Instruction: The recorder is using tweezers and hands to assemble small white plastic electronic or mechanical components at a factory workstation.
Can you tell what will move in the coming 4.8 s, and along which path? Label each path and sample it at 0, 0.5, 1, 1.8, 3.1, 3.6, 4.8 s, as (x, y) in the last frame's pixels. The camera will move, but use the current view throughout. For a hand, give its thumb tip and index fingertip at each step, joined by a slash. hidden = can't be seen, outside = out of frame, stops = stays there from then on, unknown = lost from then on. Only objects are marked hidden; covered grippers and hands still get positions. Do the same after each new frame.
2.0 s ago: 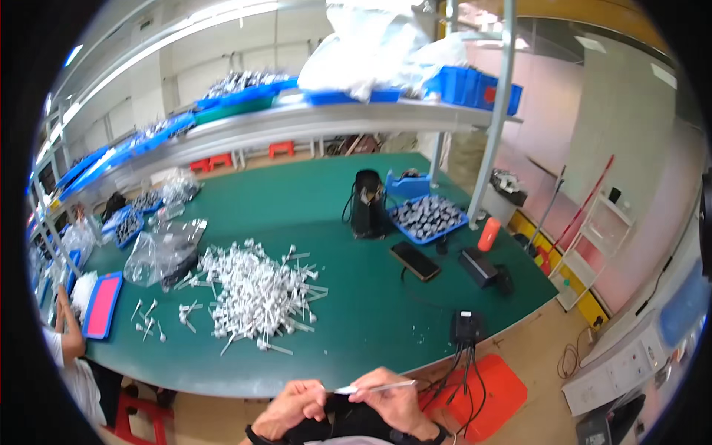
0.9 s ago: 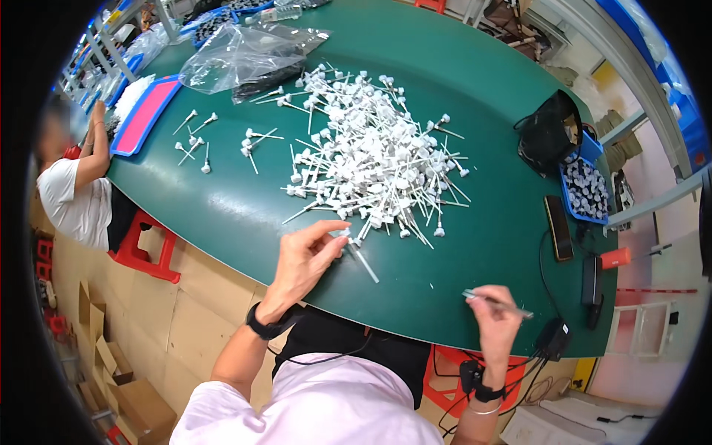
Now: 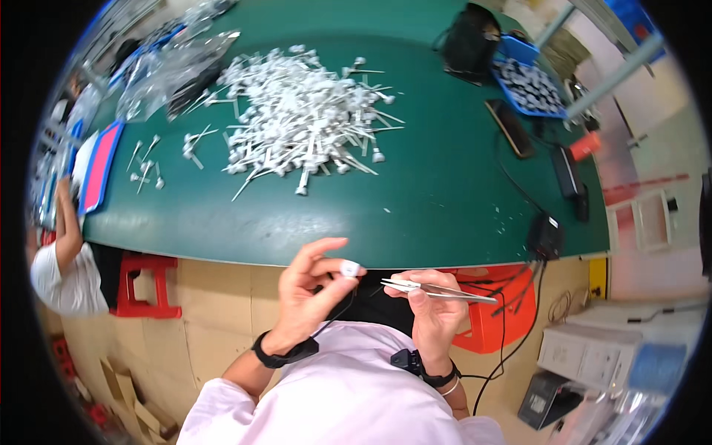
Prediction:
metal tweezers with white tips: (438, 291) (401, 268) (393, 274) (375, 293) (350, 286) (352, 285) (261, 226)
white plastic component with stem: (349, 269) (331, 265) (324, 266) (311, 277) (283, 291) (285, 290) (232, 372)
left hand: (350, 282)/(339, 239) (347, 280)/(342, 259) (343, 280)/(336, 262) (333, 289)/(322, 275) (311, 299)/(300, 283) (311, 298)/(303, 283) (225, 369)/(227, 369)
right hand: (411, 290)/(413, 274) (371, 269)/(372, 260) (360, 275)/(361, 263) (338, 289)/(344, 277) (313, 288)/(314, 279) (316, 287)/(317, 279) (249, 246)/(252, 241)

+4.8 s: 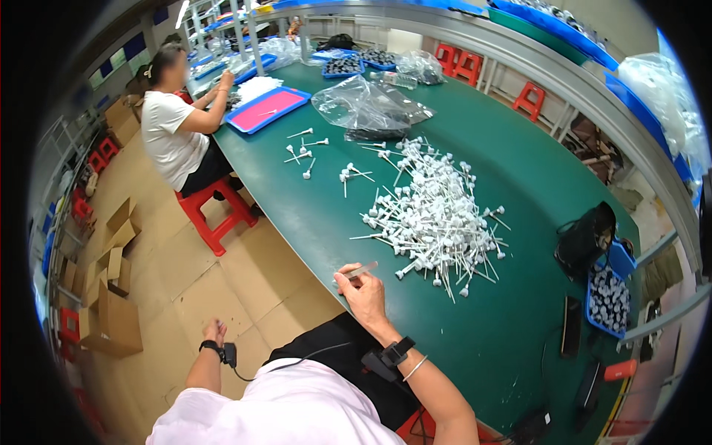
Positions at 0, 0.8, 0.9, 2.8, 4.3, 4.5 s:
metal tweezers with white tips: (356, 273) (360, 270) (360, 269) (375, 268) (409, 348) (407, 347)
white plastic component with stem: (220, 326) (234, 387) (233, 386) (294, 266) (371, 327) (370, 327)
left hand: (217, 318)/(218, 320) (229, 387)/(231, 389) (228, 385)/(231, 388) (285, 276)/(294, 263) (368, 337)/(371, 319) (367, 336)/(370, 319)
right hand: (337, 276)/(340, 275) (342, 272)/(345, 275) (342, 272)/(344, 275) (365, 269)/(364, 270) (386, 333)/(392, 326) (386, 333)/(391, 325)

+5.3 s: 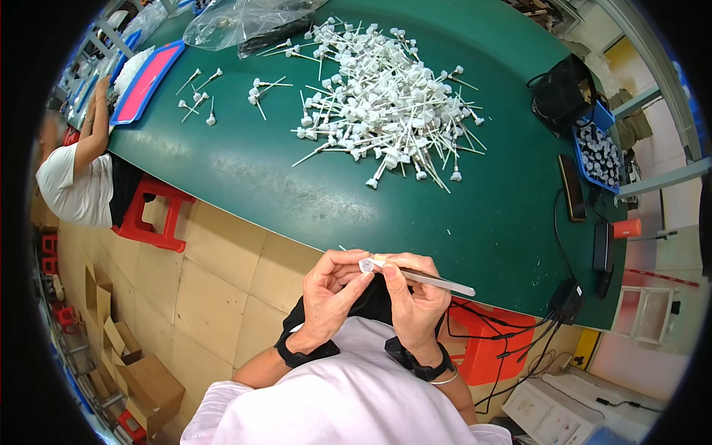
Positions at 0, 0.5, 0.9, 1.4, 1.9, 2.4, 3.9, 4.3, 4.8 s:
metal tweezers with white tips: (423, 278) (419, 278) (417, 279) (416, 279) (415, 293) (415, 298) (412, 294) stops
right hand: (385, 266)/(388, 261) (380, 267)/(386, 261) (378, 270)/(383, 262) (375, 270)/(380, 262) (374, 280)/(383, 270) (375, 289)/(381, 277) (374, 281)/(382, 272) (374, 279)/(377, 272) (371, 280)/(377, 269)

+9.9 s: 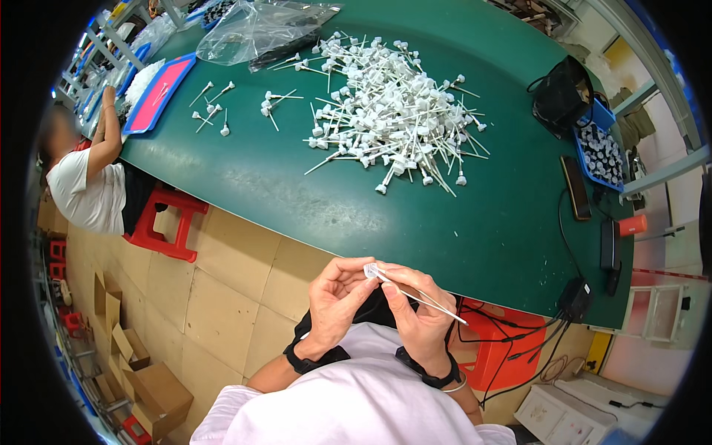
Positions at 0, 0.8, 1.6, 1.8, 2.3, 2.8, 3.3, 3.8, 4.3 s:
metal tweezers with white tips: (421, 297) (420, 293) (425, 291) (424, 291) (427, 290) (429, 287) (432, 293) stops
right hand: (384, 285)/(390, 270) (385, 282)/(389, 268) (389, 282)/(390, 271) (390, 283)/(391, 270) (392, 283)/(392, 269) (394, 282)/(392, 270) stops

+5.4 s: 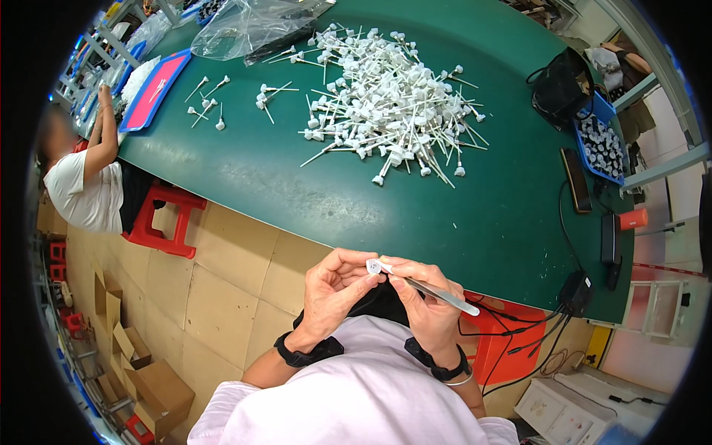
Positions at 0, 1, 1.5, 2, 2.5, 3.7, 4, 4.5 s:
metal tweezers with white tips: (429, 289) (442, 274) (429, 277) (432, 277) (430, 277) (432, 287) stops
right hand: (392, 278)/(394, 270) (406, 270)/(407, 258) (394, 273)/(393, 259) (397, 272)/(395, 259) (394, 272)/(392, 259) (391, 278)/(392, 266) stops

